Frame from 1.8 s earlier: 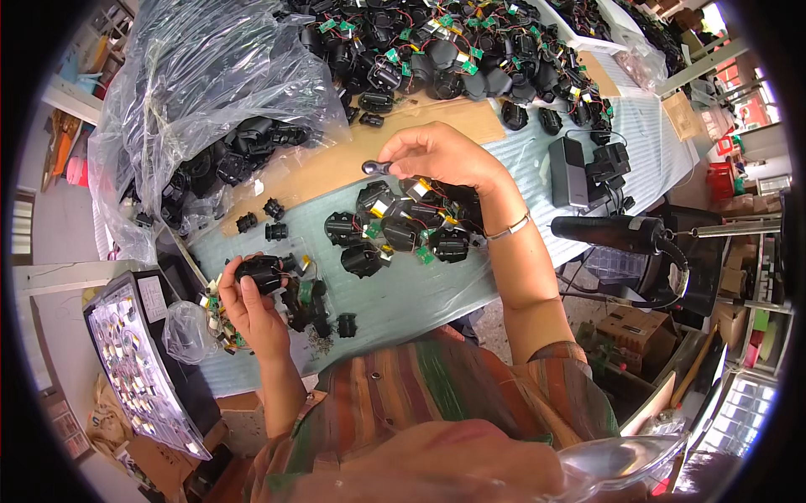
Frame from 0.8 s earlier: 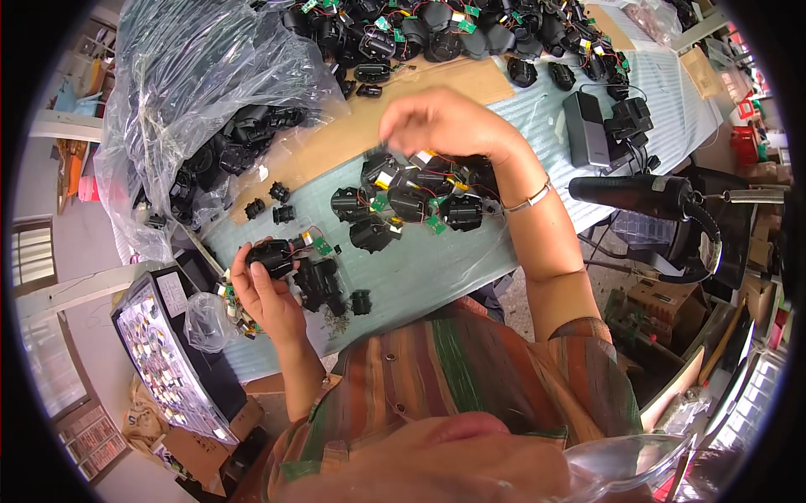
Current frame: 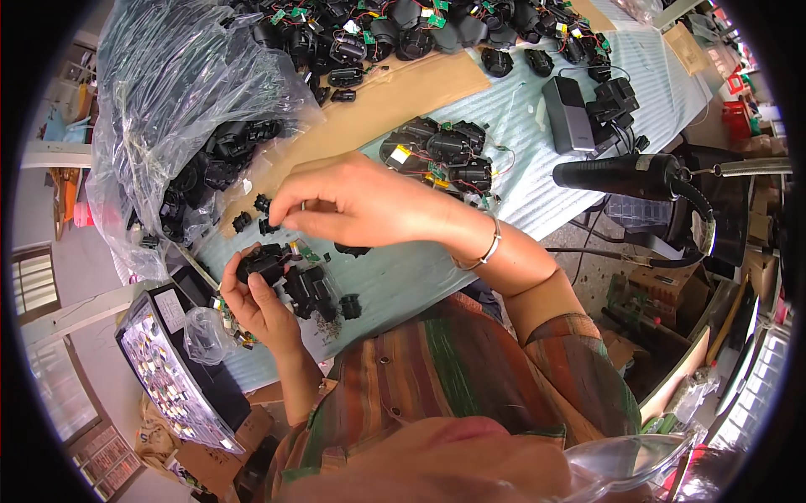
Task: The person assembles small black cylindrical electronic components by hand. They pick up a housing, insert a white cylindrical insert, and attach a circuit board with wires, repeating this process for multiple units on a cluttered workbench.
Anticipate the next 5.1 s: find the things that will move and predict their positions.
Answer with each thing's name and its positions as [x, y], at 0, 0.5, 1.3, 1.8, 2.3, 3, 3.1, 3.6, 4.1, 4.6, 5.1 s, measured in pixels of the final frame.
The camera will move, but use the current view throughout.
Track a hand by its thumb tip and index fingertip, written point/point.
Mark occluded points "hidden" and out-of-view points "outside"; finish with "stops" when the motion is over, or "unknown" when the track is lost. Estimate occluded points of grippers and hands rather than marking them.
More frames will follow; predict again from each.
round black housing with wired circuit board: [262, 265] [253, 254] [268, 267] [274, 266] [287, 268] [299, 251] [314, 226] [313, 169] [310, 181] stops
left hand: [249, 276]/[236, 255] [240, 271]/[223, 243] [255, 292]/[243, 254] [262, 284]/[256, 253] [277, 292]/[269, 264] [291, 258]/[286, 244] [309, 234]/[299, 222] [307, 165]/[296, 159] [514, 288]/[512, 247] [622, 361]/[629, 343] [610, 371]/[616, 361]
right hand: [295, 227]/[281, 217] [272, 272]/[264, 239] [288, 286]/[279, 258] [289, 282]/[276, 254] [305, 280]/[282, 254] [340, 178]/[318, 163] [324, 176]/[311, 160] [346, 158]/[342, 144] [286, 313]/[278, 312] [303, 422]/[316, 411] [320, 402]/[328, 390]

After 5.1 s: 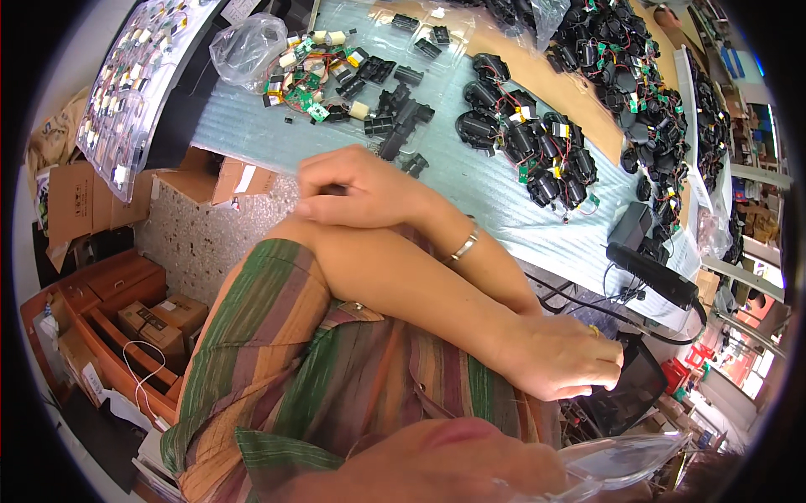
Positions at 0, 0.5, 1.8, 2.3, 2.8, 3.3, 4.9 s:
round black housing: hidden hidden outside [264, 32] [267, 50] [384, 25] [415, 49]
white motor with wired circuit board: hidden hidden hidden hidden hidden [401, 60] [470, 57]
left hand: [583, 392]/[599, 384] [408, 135]/[412, 123] outside [271, 24]/[264, 3] [272, 50]/[276, 32] [386, 31]/[401, 31] [424, 48]/[422, 22]
right hand: [307, 216]/[322, 213] [604, 179]/[611, 175] [622, 138]/[644, 124] [500, 41]/[517, 16] [345, 36]/[349, 32] [411, 16]/[411, 13] [467, 65]/[472, 44]

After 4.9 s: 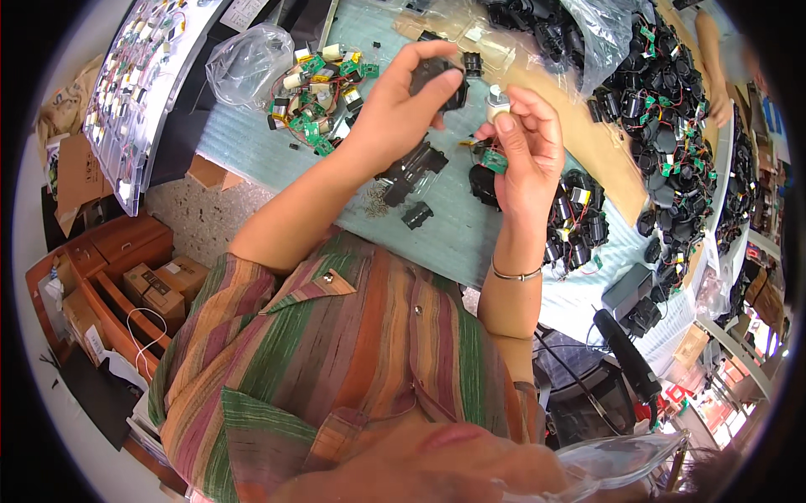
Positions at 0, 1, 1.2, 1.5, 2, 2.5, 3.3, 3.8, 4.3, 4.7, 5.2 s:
round black housing: [438, 83] [474, 96] [475, 97] [458, 70] [418, 34] [423, 55] [467, 91] [467, 114] [469, 119] stops
white motor with wired circuit board: [499, 108] [479, 103] [478, 104] [464, 81] [425, 36] [432, 57] [473, 99] hidden hidden hidden hidden
curved black motor cover: hidden hidden hidden hidden hidden [496, 119] [495, 128] [482, 125] [478, 128] [473, 134] [483, 129]
left hand: [449, 86]/[452, 49] [458, 104]/[473, 71] [464, 113]/[475, 74] [463, 80]/[463, 39] [410, 26]/[409, 1] [424, 56]/[424, 14] [462, 118]/[469, 55] [458, 134]/[470, 77] [454, 121]/[474, 85] [465, 134]/[476, 95] [469, 136]/[472, 85]
right hand: [494, 118]/[504, 91] [474, 123]/[492, 99] [471, 125]/[491, 99] [489, 117]/[531, 88] [428, 125]/[424, 99] [483, 131]/[497, 98] [483, 141]/[510, 105] [479, 142]/[503, 120] [460, 144]/[489, 122] [464, 143]/[497, 120] [458, 145]/[496, 107]

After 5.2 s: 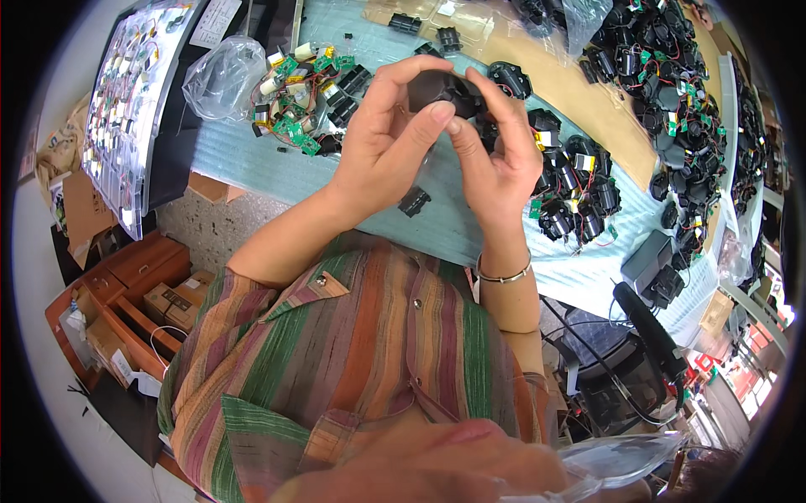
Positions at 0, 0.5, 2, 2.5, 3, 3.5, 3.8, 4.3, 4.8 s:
round black housing: [445, 97] [558, 131] hidden hidden hidden hidden hidden hidden hidden
round black housing: hidden hidden [372, 85] [256, 83] [340, 74] [407, 81] [411, 74] [428, 85] [408, 88]
white motor with wired circuit board: [352, 141] [352, 141] [352, 141] [350, 128] [531, 70] [452, 101] [422, 98] [439, 98] [414, 93]
left hand: [446, 111]/[442, 57] [399, 65]/[405, 30] [354, 95]/[349, 41] [250, 80]/[255, 45] [330, 76]/[336, 38] [395, 83]/[403, 45] [402, 86]/[403, 45] [412, 97]/[419, 57] [414, 100]/[404, 58]
right hand: [440, 123]/[473, 76] [557, 136]/[572, 120] [393, 91]/[374, 47] [353, 139]/[347, 117] [535, 81]/[546, 38] [446, 114]/[454, 71] [427, 115]/[424, 88] [437, 110]/[452, 88] [421, 119]/[429, 92]

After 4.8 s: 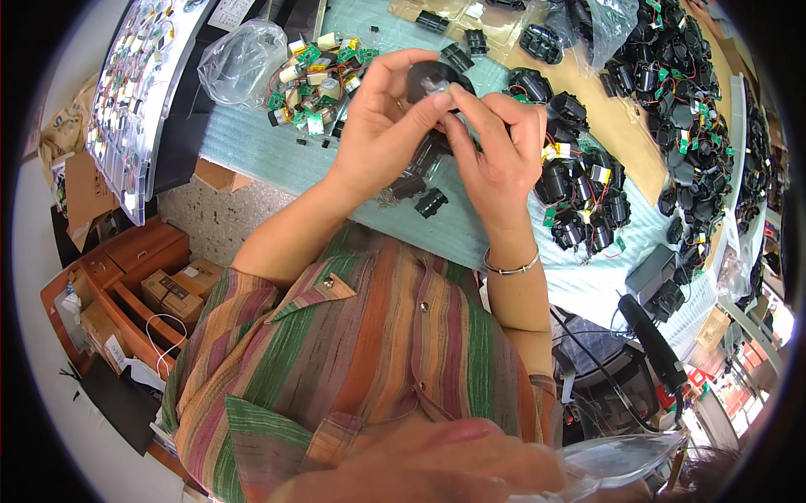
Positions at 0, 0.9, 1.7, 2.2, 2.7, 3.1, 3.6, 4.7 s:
round black housing: [437, 87] [371, 72] [406, 78] [430, 95] [437, 104] [433, 95] [477, 91] [576, 145]
white motor with wired circuit board: [443, 93] [372, 73] [412, 81] hidden hidden hidden hidden hidden
curved black motor cover: [456, 58] [456, 58] [433, 104] [439, 104] [441, 110] [445, 100] [485, 98] hidden
left hand: [442, 100]/[436, 56] [357, 72]/[356, 40] [397, 87]/[398, 50] [411, 92]/[419, 63] [417, 95]/[425, 76] [425, 109]/[424, 68] [461, 107]/[467, 58] [521, 53]/[531, 41]
right hand: [447, 120]/[459, 93] [496, 56]/[492, 38] [442, 113]/[440, 55] [442, 120]/[451, 97] [442, 121]/[452, 107] [432, 127]/[459, 78] [463, 120]/[497, 66] [579, 150]/[601, 133]

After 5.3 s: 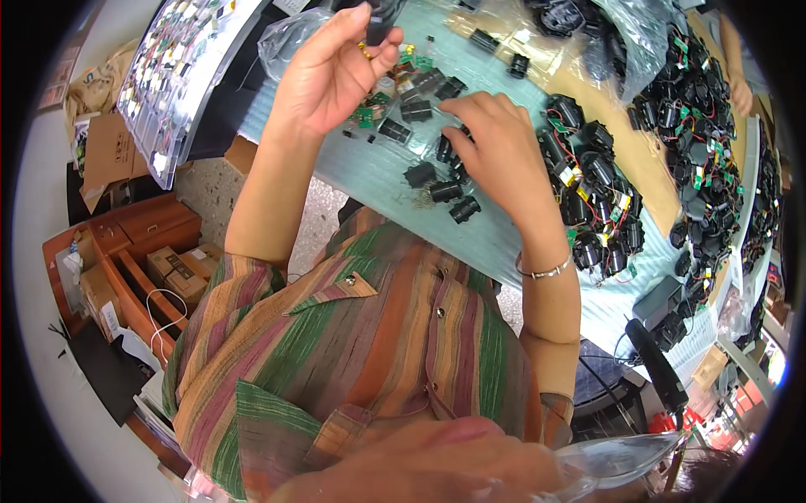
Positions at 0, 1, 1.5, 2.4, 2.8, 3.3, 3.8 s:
round black housing: [371, 15] [436, 102] [447, 68] [496, 85] [485, 84] [469, 71] [453, 61]
white motor with wired circuit board: hidden [493, 107] [628, 122] [499, 96] [487, 95] [471, 80] [459, 69]
curved black motor cover: [519, 65] [519, 65] [519, 65] [519, 65] [519, 65] [517, 62] [496, 107]
left hand: [353, 17]/[371, 2] [448, 103]/[467, 94] [436, 61]/[450, 42] [477, 99]/[483, 59] [485, 96]/[476, 55] [461, 79]/[454, 44] [442, 70]/[439, 36]
right hand: [454, 132]/[449, 108] [486, 104]/[489, 63] [631, 143]/[639, 102] [493, 107]/[528, 91] [478, 113]/[504, 94] [521, 66]/[525, 52] [494, 118]/[493, 93]

